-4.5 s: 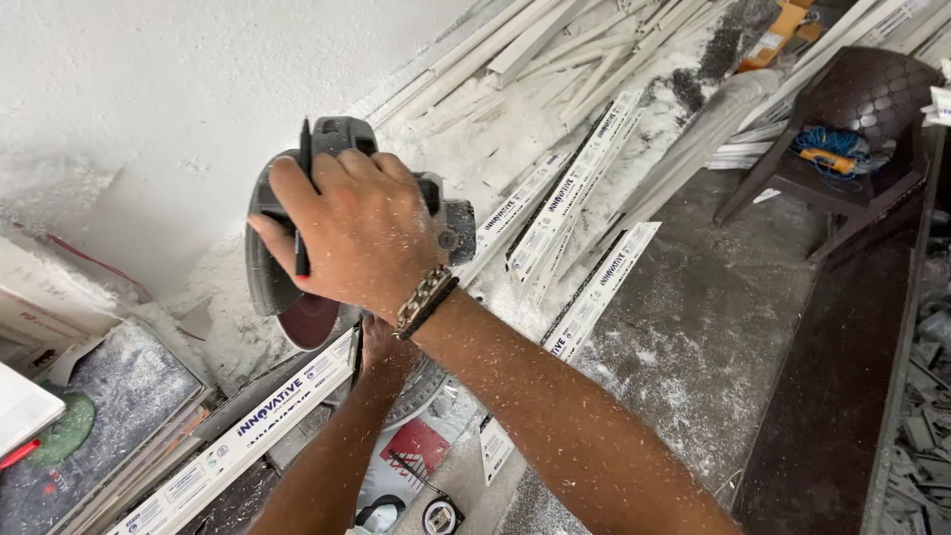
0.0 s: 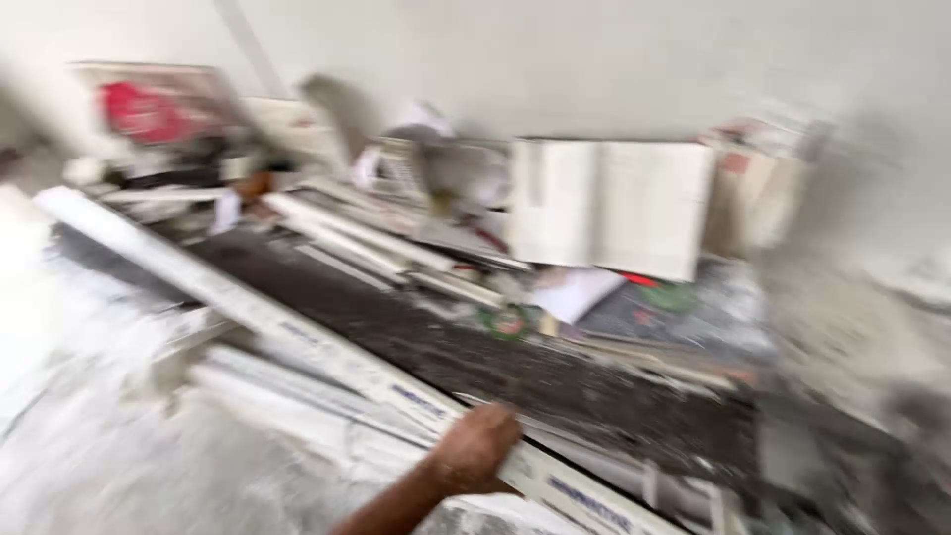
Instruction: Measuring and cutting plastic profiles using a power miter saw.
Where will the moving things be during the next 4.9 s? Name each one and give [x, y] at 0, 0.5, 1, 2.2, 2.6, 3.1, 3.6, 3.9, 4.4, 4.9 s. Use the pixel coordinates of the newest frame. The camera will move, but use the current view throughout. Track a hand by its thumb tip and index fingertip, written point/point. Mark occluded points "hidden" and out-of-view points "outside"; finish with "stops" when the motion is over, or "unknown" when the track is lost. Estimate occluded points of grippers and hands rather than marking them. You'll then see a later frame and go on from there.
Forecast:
long white printed plastic profile: [364, 374] [305, 360] [473, 431] [566, 372] [574, 370] stops
left hand: [512, 482]/[515, 437] [539, 495]/[550, 441] [555, 488]/[616, 477] [763, 462]/[781, 451] [760, 458]/[795, 451] [791, 462]/[817, 454] [787, 463]/[820, 449] [781, 465]/[818, 449] [786, 462]/[812, 448] [794, 463]/[815, 445]

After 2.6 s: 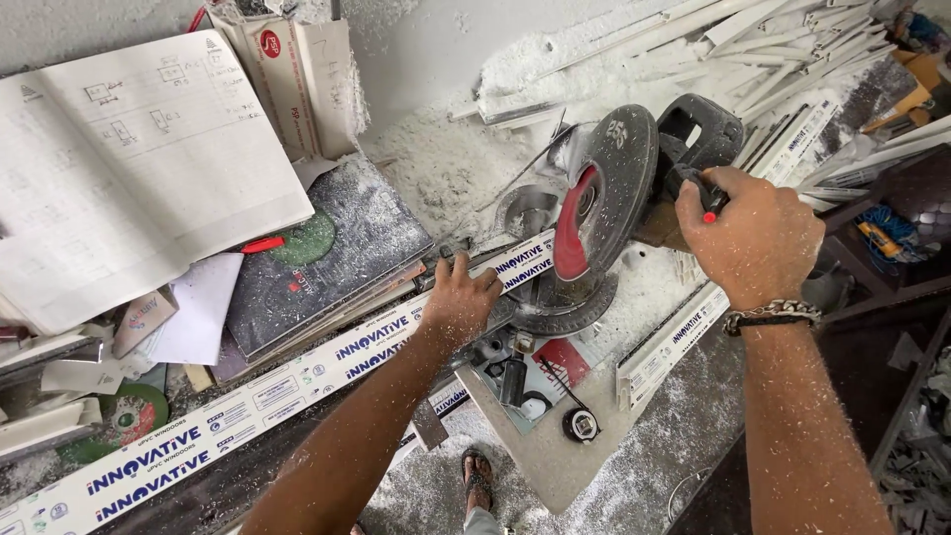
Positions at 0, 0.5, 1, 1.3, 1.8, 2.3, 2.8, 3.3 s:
long white printed plastic profile: [290, 389] [293, 382] [290, 380] [287, 382] [284, 381] [283, 380] [274, 380] [302, 415]
black power miter saw: [646, 190] [634, 196] [631, 201] [630, 204] [623, 210] [616, 214] [620, 204] [754, 138]
black marker with red end: [706, 198] [689, 220] [679, 239] [678, 244] [660, 266] [642, 286] [652, 270] [925, 182]
left hand: [482, 310]/[495, 284] [498, 294]/[504, 272] [497, 297]/[503, 267] [495, 302]/[503, 269] [496, 297]/[500, 271] [500, 293]/[500, 268] [496, 284]/[496, 265] [427, 370]/[386, 327]
right hand: [686, 189]/[711, 178] [672, 207]/[694, 196] [664, 219]/[683, 207] [667, 223]/[687, 214] [650, 243]/[668, 226] [634, 259]/[652, 244] [644, 241]/[661, 231] [885, 156]/[924, 123]

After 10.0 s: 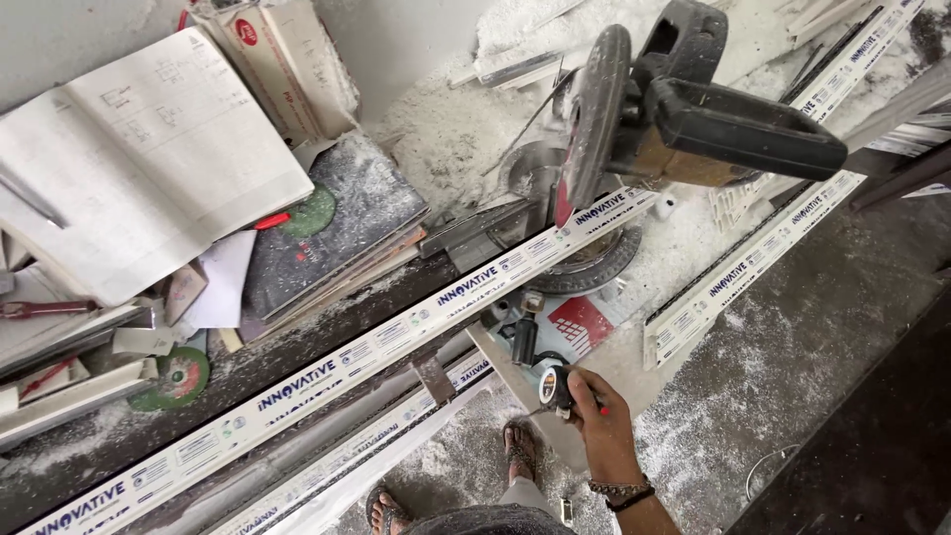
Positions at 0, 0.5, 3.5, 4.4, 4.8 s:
long white printed plastic profile: [334, 369] [334, 369] hidden [320, 396] [320, 396]
black marker with red end: [591, 398] [532, 418] [638, 237] [379, 370] [326, 393]
black and silver tape measure: [554, 386] [485, 397] hidden [151, 519] [170, 506]
right hand: [577, 378]/[565, 372] [517, 387]/[492, 377] [641, 222]/[644, 222] [353, 375]/[340, 363] [299, 404]/[291, 402]

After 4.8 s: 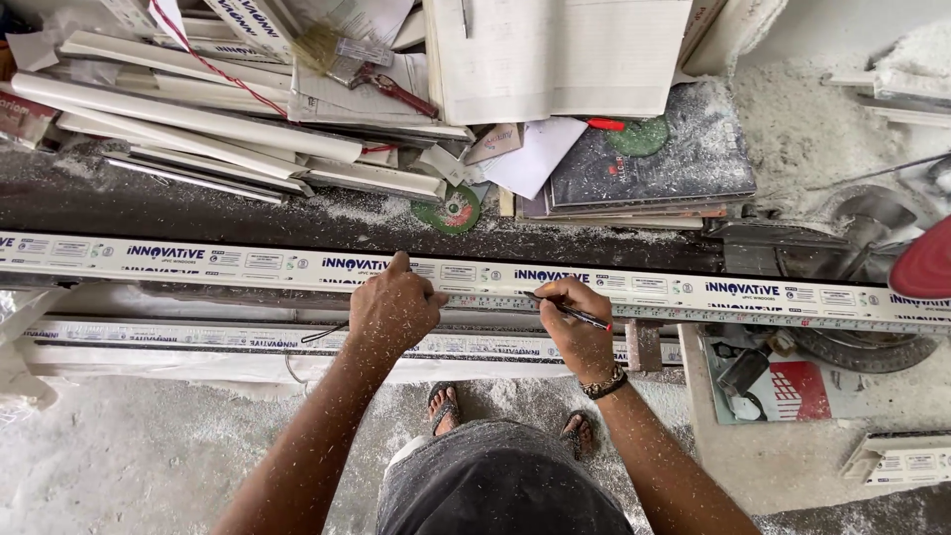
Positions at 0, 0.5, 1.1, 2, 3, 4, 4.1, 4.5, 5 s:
long white printed plastic profile: [446, 276] [446, 276] [446, 276] [446, 276] [446, 276] [532, 262] [550, 265] [558, 261] [575, 257]
black power miter saw: [914, 260] [914, 260] [914, 260] [914, 260] [914, 260] outside outside outside outside
black marker with red end: [572, 311] [557, 312] [555, 311] [670, 440] outside outside outside outside outside
black and silver tape measure: [416, 305] [416, 308] [417, 310] hidden hidden [586, 160] stops
left hand: [448, 299]/[429, 305] [446, 298]/[427, 305] [445, 300]/[428, 304] [441, 349]/[437, 348] [664, 185]/[647, 161] [556, 306]/[537, 261] [617, 317]/[615, 266] [727, 317]/[751, 296] [768, 317]/[783, 302]
right hand: [545, 302]/[539, 296] [529, 302]/[527, 299] [530, 301]/[527, 298] [633, 409]/[627, 398] [734, 506]/[734, 488] outside outside outside outside

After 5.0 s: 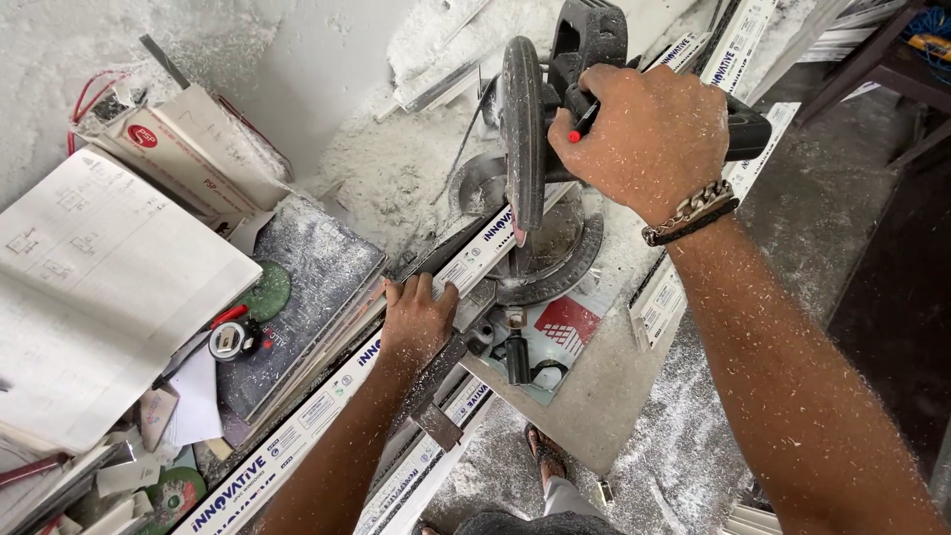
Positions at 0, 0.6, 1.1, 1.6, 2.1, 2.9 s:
long white printed plastic profile: [371, 349] [390, 331] [392, 331] [390, 331] [384, 330] [371, 335]
black power miter saw: [568, 126] [571, 138] [567, 144] [565, 147] [561, 157] [557, 177]
black marker with red end: [590, 114] [591, 138] [589, 148] [593, 146] [597, 156] [586, 205]
left hand: [452, 305]/[448, 287] [469, 285]/[465, 270] [474, 281]/[466, 270] [477, 279]/[468, 271] [479, 275]/[472, 268] [482, 271]/[478, 260]
right hand: [564, 115]/[595, 90] [570, 127]/[600, 108] [570, 134]/[596, 124] [573, 142]/[594, 135] [578, 151]/[599, 144] [577, 196]/[594, 159]

